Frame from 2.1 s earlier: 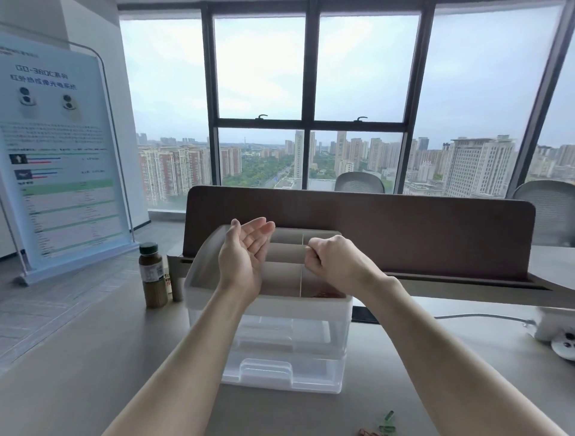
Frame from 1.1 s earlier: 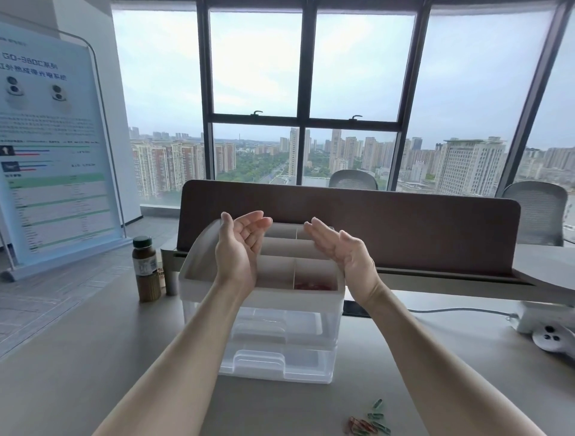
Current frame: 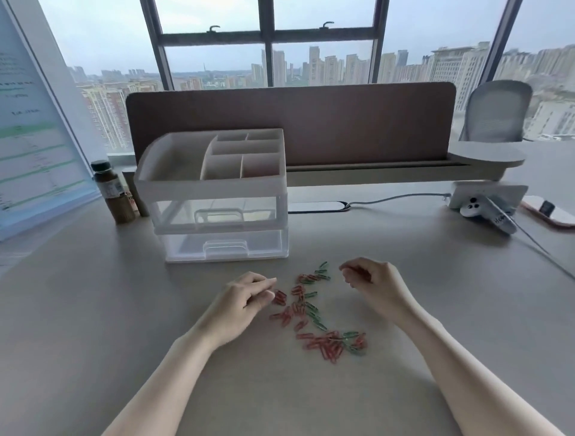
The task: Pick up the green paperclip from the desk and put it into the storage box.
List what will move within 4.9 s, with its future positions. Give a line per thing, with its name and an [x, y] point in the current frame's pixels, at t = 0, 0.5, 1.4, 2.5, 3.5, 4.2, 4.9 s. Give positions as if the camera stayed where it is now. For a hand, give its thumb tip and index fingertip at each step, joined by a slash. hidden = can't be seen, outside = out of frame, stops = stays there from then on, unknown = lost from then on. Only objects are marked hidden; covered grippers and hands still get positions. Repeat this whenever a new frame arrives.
bunch of red paperclips: [279, 298] [290, 304] [284, 304] hidden [251, 289] [279, 308] [308, 328]
left hand: [275, 295]/[277, 279] [292, 311]/[293, 293] [282, 300]/[281, 301] [272, 275]/[269, 292] [252, 276]/[247, 286] [313, 334]/[299, 314] [314, 324]/[309, 324]
right hand: [344, 272]/[339, 271] [336, 283]/[332, 282] [317, 317]/[309, 307] [351, 329]/[347, 322] [303, 308]/[314, 313] [335, 284]/[330, 288] [351, 279]/[354, 278]

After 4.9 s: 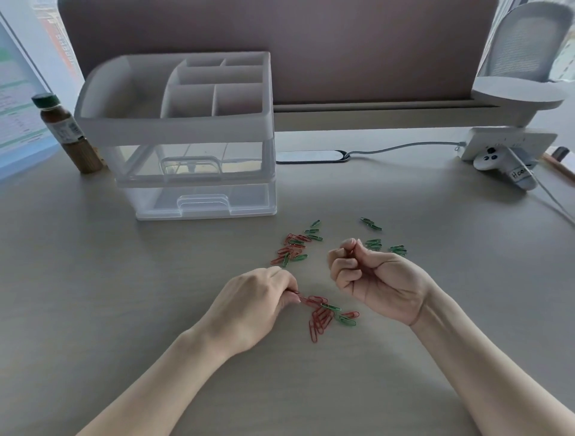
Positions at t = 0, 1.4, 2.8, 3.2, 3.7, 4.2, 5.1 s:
bunch of red paperclips: [295, 293] hidden [318, 308] [323, 299] [258, 268] [245, 302] hidden
bunch of red paperclips: [350, 253] hidden hidden [351, 307] [349, 266] [339, 265] [321, 264]
left hand: [301, 291]/[296, 290] [313, 308]/[306, 289] [345, 327]/[330, 281] [327, 294]/[319, 290] [260, 267]/[257, 272] [241, 257]/[240, 262] [254, 262]/[252, 289]
right hand: [345, 244]/[349, 242] [338, 303]/[341, 307] [356, 267]/[365, 272] [347, 311]/[357, 299] [358, 267]/[362, 268] [319, 274]/[316, 296] [326, 270]/[336, 284]

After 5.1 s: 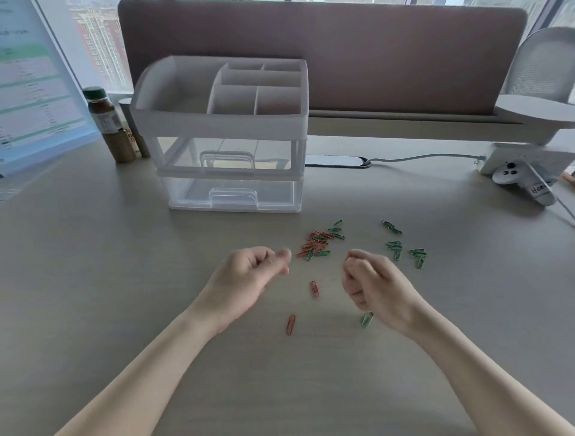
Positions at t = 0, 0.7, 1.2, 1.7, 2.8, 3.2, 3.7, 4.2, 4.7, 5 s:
bunch of red paperclips: hidden hidden hidden [279, 291] [289, 265] [267, 233] [291, 243] [314, 253] [301, 259] [292, 264]
bunch of red paperclips: [349, 257] [366, 257] [367, 276] [373, 246] hidden hidden hidden hidden hidden hidden
left hand: [288, 249]/[283, 275] [297, 311]/[275, 314] [287, 287]/[278, 302] [269, 265]/[281, 257] [300, 251]/[285, 251] [271, 235]/[272, 223] [311, 245]/[310, 232] [313, 243]/[309, 245] [281, 228]/[276, 231] [288, 209]/[283, 230]
right hand: [352, 264]/[363, 276] [362, 267]/[378, 271] [350, 256]/[364, 274] [366, 254]/[368, 257] [377, 243]/[362, 237] [342, 247]/[316, 249] [361, 252]/[346, 263] [338, 251]/[338, 250] [361, 223]/[361, 235] [359, 234]/[355, 225]

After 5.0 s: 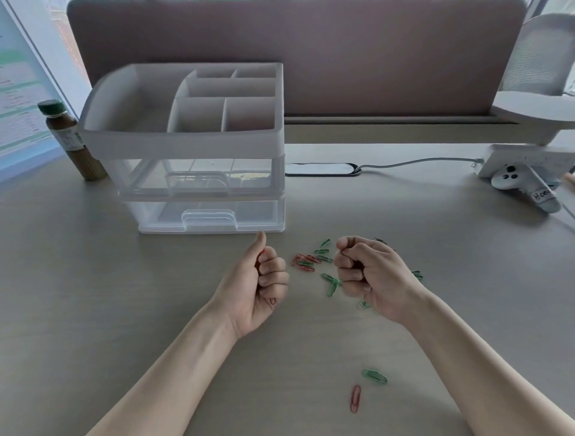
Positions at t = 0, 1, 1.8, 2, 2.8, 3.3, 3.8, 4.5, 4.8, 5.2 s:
bunch of red paperclips: [271, 299] [297, 261] [254, 238] [249, 248] [264, 263] hidden hidden hidden [356, 395] [349, 378]
bunch of red paperclips: hidden hidden [301, 252] [304, 245] [342, 226] [361, 228] [369, 238] [423, 289] [464, 310] [457, 310]
red paperclip: [355, 398] [355, 398] [355, 398] [355, 398] [355, 398] [355, 398] [355, 398] [355, 398] [362, 399] [353, 377]
left hand: [267, 235]/[260, 262] [293, 257]/[294, 257] [251, 246]/[248, 251] [253, 241]/[243, 244] [266, 241]/[267, 237] [298, 261]/[300, 247] [311, 275]/[302, 280] [378, 421]/[345, 372] [363, 393]/[353, 382] [352, 374]/[336, 367]
right hand: [347, 259]/[342, 251] [316, 255]/[310, 246] [311, 247]/[318, 254] [314, 243]/[317, 252] [344, 236]/[350, 236] [362, 240]/[364, 239] [370, 248]/[373, 248] [427, 300]/[431, 301] [464, 324]/[466, 322] [456, 324]/[456, 326]

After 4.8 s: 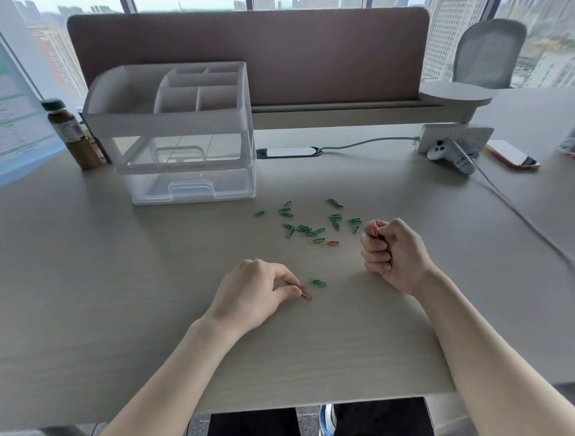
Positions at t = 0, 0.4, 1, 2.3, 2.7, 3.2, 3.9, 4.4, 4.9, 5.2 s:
bunch of red paperclips: [301, 291] [296, 283] [243, 245] hidden hidden hidden [187, 119] stops
bunch of red paperclips: [377, 228] [373, 230] [371, 226] [380, 221] [323, 186] [248, 111] [235, 70] [237, 73] [212, 57] [181, 54]
red paperclip: [305, 294] [300, 282] hidden hidden hidden hidden hidden hidden hidden hidden
left hand: [305, 288]/[299, 284] [298, 277]/[289, 278] [247, 246]/[248, 248] [330, 224]/[321, 229] [261, 192]/[255, 193] [143, 89]/[139, 108] [155, 64]/[161, 58] [134, 51]/[173, 44] [95, 51]/[122, 38] [79, 56]/[101, 41]
right hand: [378, 238]/[379, 237] [374, 241]/[372, 239] [371, 235]/[371, 235] [381, 228]/[382, 226] [323, 194]/[326, 190] [244, 118]/[253, 112] [235, 78]/[229, 74] [237, 81]/[233, 77] [211, 66]/[211, 62] [187, 61]/[179, 56]

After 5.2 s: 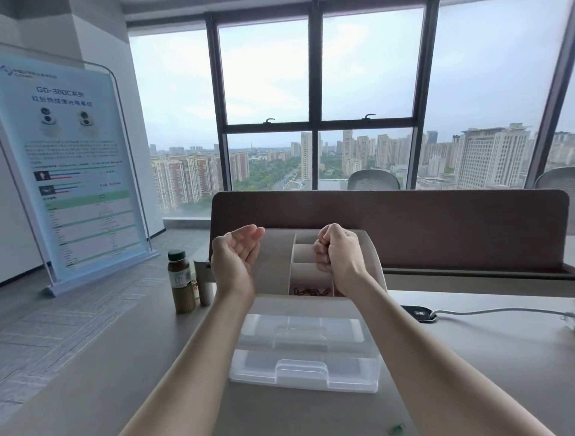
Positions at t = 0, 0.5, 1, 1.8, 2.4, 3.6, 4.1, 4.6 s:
bunch of red paperclips: [324, 238] [316, 292] [316, 292] hidden hidden hidden hidden hidden
left hand: [232, 239]/[255, 227] [230, 244]/[250, 231] [229, 245]/[250, 232] [313, 366]/[336, 368] outside/[438, 400] outside/[515, 400] outside outside/[477, 429]
right hand: [329, 246]/[327, 244] [330, 243]/[306, 242] [356, 223]/[319, 222] [457, 352]/[436, 367] outside/[561, 431] outside outside outside

